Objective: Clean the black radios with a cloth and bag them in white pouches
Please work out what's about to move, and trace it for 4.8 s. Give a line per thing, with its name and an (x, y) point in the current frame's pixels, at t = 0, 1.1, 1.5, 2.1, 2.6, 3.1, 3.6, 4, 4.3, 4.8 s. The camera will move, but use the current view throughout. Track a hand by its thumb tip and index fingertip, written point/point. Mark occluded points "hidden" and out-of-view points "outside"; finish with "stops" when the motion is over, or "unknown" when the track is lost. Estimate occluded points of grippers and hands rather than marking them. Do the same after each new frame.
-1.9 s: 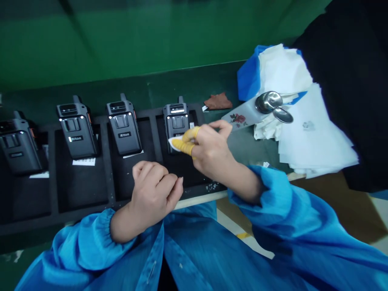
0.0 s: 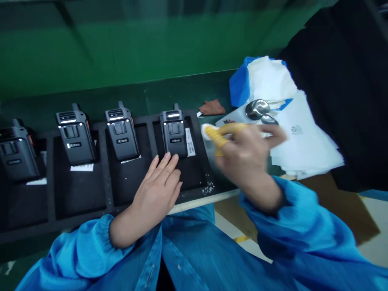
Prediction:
small folded white cloth: (207, 131) (114, 114) (128, 110) (113, 115) (135, 103) (137, 114) (120, 115) (125, 140) (137, 138) (137, 134)
left hand: (179, 179)/(180, 172) (135, 181)/(138, 166) (135, 180)/(139, 168) (135, 180)/(139, 170) (135, 180)/(139, 170) (134, 180)/(140, 171) (135, 181)/(139, 170) stops
right hand: (227, 139)/(218, 144) (126, 110)/(123, 119) (135, 110)/(133, 117) (121, 115)/(128, 124) (141, 105)/(144, 113) (145, 110)/(149, 121) (124, 115)/(127, 121) (132, 137)/(135, 143) (141, 139)/(144, 145) (140, 138)/(145, 144)

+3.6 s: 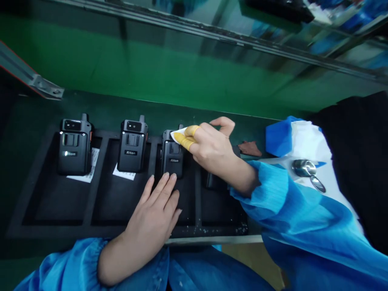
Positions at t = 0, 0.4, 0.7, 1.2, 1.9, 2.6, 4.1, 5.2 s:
small folded white cloth: (177, 135) (173, 159) (183, 159) (186, 156) (214, 147) (135, 121) (157, 119) (152, 127)
left hand: (178, 204)/(179, 192) (178, 205)/(178, 191) (178, 205)/(178, 192) (178, 205)/(178, 192) (170, 229)/(165, 218) (146, 201)/(140, 179) (141, 201)/(142, 180) (142, 201)/(142, 180)
right hand: (186, 138)/(178, 140) (185, 159)/(180, 163) (191, 163)/(185, 166) (192, 163)/(187, 167) (222, 155)/(211, 149) (147, 121)/(139, 126) (161, 119)/(159, 125) (159, 127)/(159, 136)

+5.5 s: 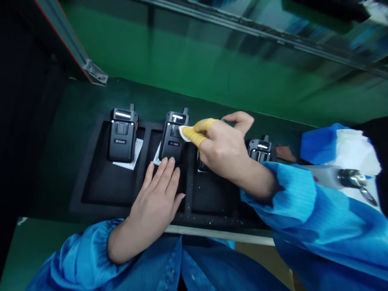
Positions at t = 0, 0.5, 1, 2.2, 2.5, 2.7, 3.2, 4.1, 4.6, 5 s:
small folded white cloth: (184, 133) (188, 139) (194, 140) (116, 117) (117, 108) (126, 114) (120, 123) (121, 124) (120, 121) (123, 114)
left hand: (179, 190)/(179, 170) (180, 190)/(179, 170) (180, 189)/(179, 170) (135, 179)/(129, 162) (135, 179)/(129, 162) (135, 180)/(129, 163) (136, 180)/(130, 163) (136, 181)/(133, 167) stops
right hand: (194, 134)/(184, 138) (195, 141)/(188, 145) (203, 142)/(197, 147) (123, 111)/(127, 123) (121, 100)/(127, 113) (133, 110)/(136, 123) (134, 125)/(127, 134) (123, 120)/(122, 129) (126, 117)/(131, 131) (127, 110)/(134, 122)

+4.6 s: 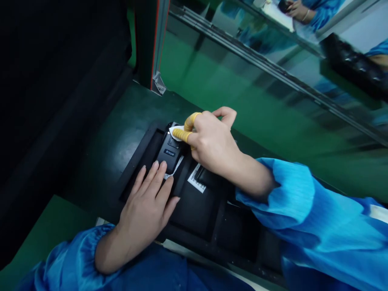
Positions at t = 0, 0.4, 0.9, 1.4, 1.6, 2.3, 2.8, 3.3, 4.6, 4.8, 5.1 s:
small folded white cloth: (176, 132) (180, 127) (192, 130) (188, 159) (217, 170) (212, 230) stops
left hand: (175, 194)/(173, 178) (174, 194)/(172, 178) (175, 194)/(172, 179) (174, 194)/(169, 184) (174, 194)/(168, 183) (158, 157)/(160, 154) (161, 155)/(161, 161) (161, 157)/(160, 167) stops
right hand: (186, 132)/(179, 143) (190, 126)/(183, 135) (201, 136)/(194, 142) (201, 159)/(195, 165) (237, 182)/(221, 179) (228, 246)/(218, 253) (231, 246)/(222, 258) (226, 244)/(217, 250) (226, 244)/(216, 249) (228, 245)/(218, 251) (229, 245)/(217, 248)

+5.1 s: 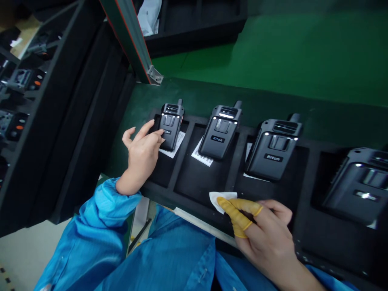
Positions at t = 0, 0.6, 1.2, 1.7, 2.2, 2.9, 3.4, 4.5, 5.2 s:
small folded white cloth: (221, 200) (220, 198) (219, 196) (218, 196) (218, 196) (222, 197) (188, 142) (203, 132) (170, 132)
left hand: (158, 135)/(159, 145) (157, 133)/(157, 138) (159, 128)/(160, 132) (156, 128)/(158, 130) (159, 130)/(160, 134) (119, 126)/(120, 121) (118, 148)/(116, 129) (164, 122)/(168, 125) (119, 140)/(121, 135)
right hand: (238, 214)/(229, 219) (240, 214)/(231, 223) (239, 214)/(230, 221) (238, 214)/(232, 222) (237, 213)/(232, 223) (237, 213)/(227, 218) (195, 145)/(186, 148) (209, 135)/(200, 137) (171, 133)/(178, 145)

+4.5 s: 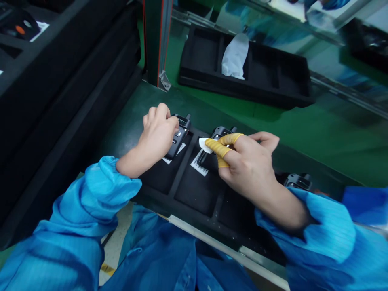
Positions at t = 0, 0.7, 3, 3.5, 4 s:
small folded white cloth: (206, 145) (172, 138) (331, 259) stops
left hand: (173, 127)/(175, 131) (120, 136)/(120, 130) unknown
right hand: (219, 150)/(207, 149) (181, 140)/(180, 152) outside/(359, 281) outside outside

